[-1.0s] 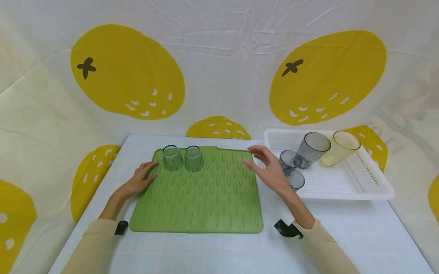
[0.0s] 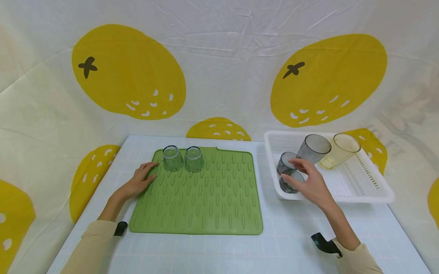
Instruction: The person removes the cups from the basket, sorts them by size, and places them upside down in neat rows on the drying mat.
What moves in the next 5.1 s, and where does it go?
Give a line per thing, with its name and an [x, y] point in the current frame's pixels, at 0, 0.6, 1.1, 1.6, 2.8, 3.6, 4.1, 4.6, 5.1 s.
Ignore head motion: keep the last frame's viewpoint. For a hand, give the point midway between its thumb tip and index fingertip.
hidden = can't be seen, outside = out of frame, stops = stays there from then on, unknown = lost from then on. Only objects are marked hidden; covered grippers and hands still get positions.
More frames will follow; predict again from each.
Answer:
short gray cup: [292, 182] [292, 182] [294, 180] [295, 180] [296, 163] [281, 155] [267, 153] [253, 155] [238, 156]
left hand: [154, 171] [154, 171] [154, 170] [154, 170] [153, 168] [154, 154] [166, 149] [185, 147] [204, 150]
right hand: [287, 170] [292, 182] [295, 182] [292, 184] [288, 162] [276, 154] [261, 153] [246, 154] [232, 155]

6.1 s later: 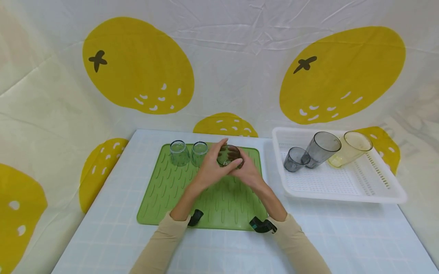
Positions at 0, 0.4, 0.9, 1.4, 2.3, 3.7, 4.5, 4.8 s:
short gray cup: [230, 158] [231, 158] [233, 159] [232, 156] [233, 155] [229, 145] [226, 149] [224, 151]
left hand: [233, 149] [234, 152] [231, 151] [225, 153] [220, 161] [163, 157] [160, 160] [161, 161]
right hand: [226, 158] [226, 160] [229, 162] [234, 155] [228, 152] [225, 140] [221, 146] [219, 148]

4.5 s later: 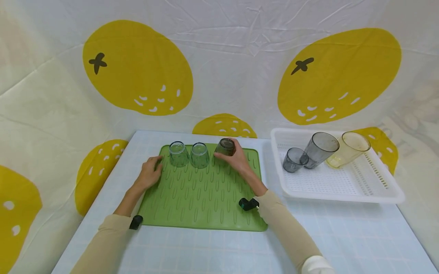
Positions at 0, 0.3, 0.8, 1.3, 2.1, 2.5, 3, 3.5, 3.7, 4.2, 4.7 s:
right hand: [220, 147] [218, 149] [215, 154] [215, 155] [218, 155] [224, 153] [237, 149] [261, 142] [271, 141] [287, 148] [288, 156]

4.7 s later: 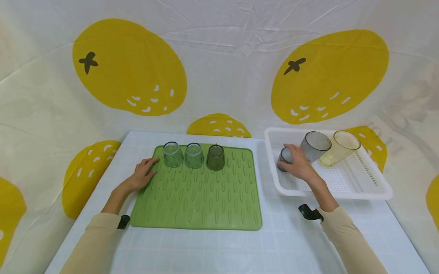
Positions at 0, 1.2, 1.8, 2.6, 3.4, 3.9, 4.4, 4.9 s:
short gray cup: [287, 159] [286, 164] [286, 158] [280, 144] [259, 145] [245, 151] [233, 157] [224, 164]
left hand: [154, 166] [154, 165] [155, 165] [151, 154] [169, 147] [188, 149] [203, 152] [217, 156]
right hand: [282, 155] [283, 169] [284, 159] [276, 144] [254, 145] [241, 150] [229, 159] [220, 166]

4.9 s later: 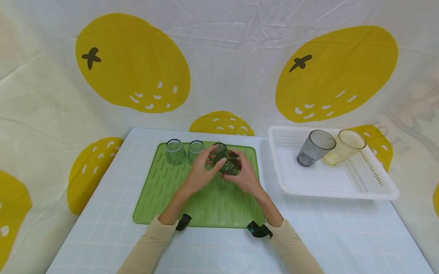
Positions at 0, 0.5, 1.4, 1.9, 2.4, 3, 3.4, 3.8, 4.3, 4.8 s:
short gray cup: [228, 162] [224, 165] [228, 163] [230, 161] [232, 158] [241, 153] [244, 151] [245, 151] [244, 154] [242, 155]
left hand: [220, 154] [227, 162] [222, 158] [221, 162] [218, 164] [194, 160] [175, 158] [163, 158] [158, 160] [157, 162]
right hand: [224, 164] [221, 167] [227, 164] [230, 159] [228, 155] [236, 149] [239, 148] [241, 148] [240, 151] [238, 152]

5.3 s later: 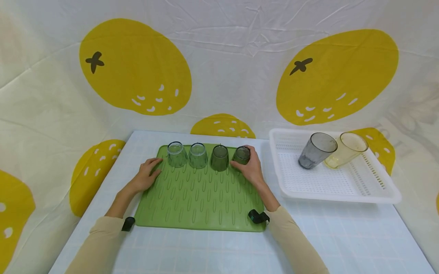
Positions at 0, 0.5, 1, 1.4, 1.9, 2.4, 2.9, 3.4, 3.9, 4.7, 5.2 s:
tall gray cup: [318, 151] [318, 151] [318, 151] [318, 151] [318, 151] [318, 151] [318, 151] [315, 151] [312, 149] [307, 148] [305, 148]
right hand: [237, 154] [239, 153] [242, 150] [250, 147] [274, 142] [300, 135] [319, 137] [322, 140] [321, 140] [313, 144] [306, 140]

